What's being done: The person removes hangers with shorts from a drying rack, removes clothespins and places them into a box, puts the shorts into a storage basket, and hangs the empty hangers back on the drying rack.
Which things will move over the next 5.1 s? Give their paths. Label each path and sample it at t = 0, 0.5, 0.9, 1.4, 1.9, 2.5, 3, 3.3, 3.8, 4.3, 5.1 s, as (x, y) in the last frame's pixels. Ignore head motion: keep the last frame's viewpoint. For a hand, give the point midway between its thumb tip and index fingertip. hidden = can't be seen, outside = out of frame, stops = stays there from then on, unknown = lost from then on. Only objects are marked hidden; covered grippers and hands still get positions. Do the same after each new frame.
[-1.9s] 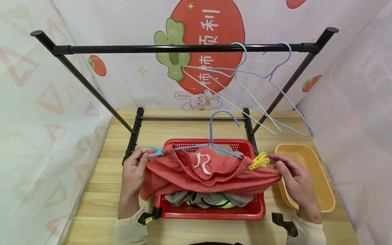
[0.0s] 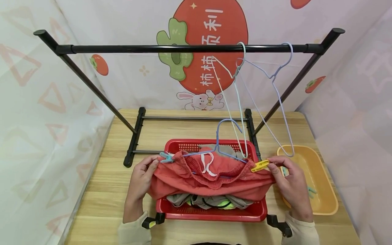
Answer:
coral red shorts: (211, 177) (211, 177) (210, 177) (210, 178) (208, 178) (207, 179) (213, 177) (217, 177) (218, 178) (220, 178) (208, 179)
yellow clothespin: (260, 166) (264, 165) (282, 158) hidden hidden (286, 171) stops
teal clothespin: (166, 158) (167, 157) (167, 158) (167, 160) (167, 160) (167, 159) (167, 159) (167, 159) (166, 159) (168, 158) (184, 167)
right hand: (269, 164) (277, 162) (293, 161) (307, 166) (265, 169) (187, 165) (164, 162) (162, 161) (162, 162) (164, 160) (183, 170)

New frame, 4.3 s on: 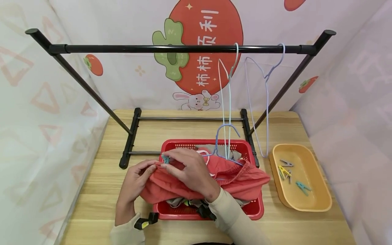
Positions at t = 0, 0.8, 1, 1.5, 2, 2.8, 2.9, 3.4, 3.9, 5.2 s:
coral red shorts: (217, 178) (205, 179) (201, 178) (205, 180) (205, 180) (205, 179) (206, 179) (213, 177) (221, 175) (220, 174)
blue wire hanger: (215, 161) (215, 160) (214, 163) (215, 166) (216, 166) (216, 165) (216, 164) (225, 160) (233, 157) (224, 157)
teal clothespin: (166, 159) (182, 168) (207, 179) (289, 164) (296, 166) stops
left hand: (157, 165) (157, 166) (157, 167) (157, 168) (158, 168) (158, 167) (158, 167) (168, 161) (178, 157) (204, 152)
right hand: (162, 161) (181, 171) (208, 181) (295, 166) (299, 165) (262, 176) (263, 175) (268, 173) (276, 171) (281, 167)

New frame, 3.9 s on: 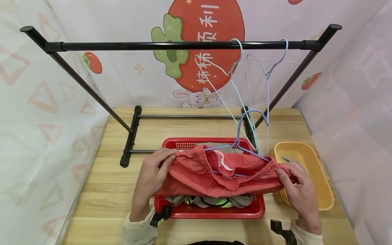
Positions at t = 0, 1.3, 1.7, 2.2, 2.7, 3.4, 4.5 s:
coral red shorts: (222, 174) (220, 174) (223, 175) (221, 171) (216, 173) (214, 175) (212, 175)
blue wire hanger: (234, 157) (225, 156) (218, 156) (216, 142) (214, 150) (218, 161) (242, 158)
left hand: (178, 156) (204, 151) (197, 153) (184, 148) (186, 152) (191, 160) (186, 168)
right hand: (278, 170) (283, 167) (293, 165) (283, 165) (263, 165) (288, 160) (324, 160)

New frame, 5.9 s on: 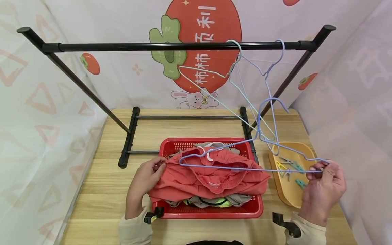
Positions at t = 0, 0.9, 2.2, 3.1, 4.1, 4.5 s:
blue wire hanger: (257, 151) (235, 153) (203, 150) (112, 92) (48, 110) (24, 116)
left hand: (167, 164) (176, 167) (141, 163) (90, 157) (44, 186) (21, 201)
right hand: (332, 163) (308, 157) (261, 171) (261, 171) (259, 165) (258, 164)

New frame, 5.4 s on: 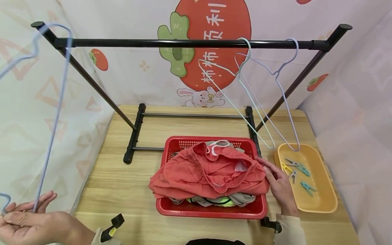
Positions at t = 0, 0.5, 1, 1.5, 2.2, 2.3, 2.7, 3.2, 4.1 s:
blue wire hanger: (18, 119) (49, 123) (103, 105) (120, 109) (108, 95) (110, 94) (114, 90) (123, 91) (119, 87)
left hand: (3, 213) (13, 202) (57, 170) (76, 161) (68, 157) (68, 156) (79, 149) (92, 146) (98, 155)

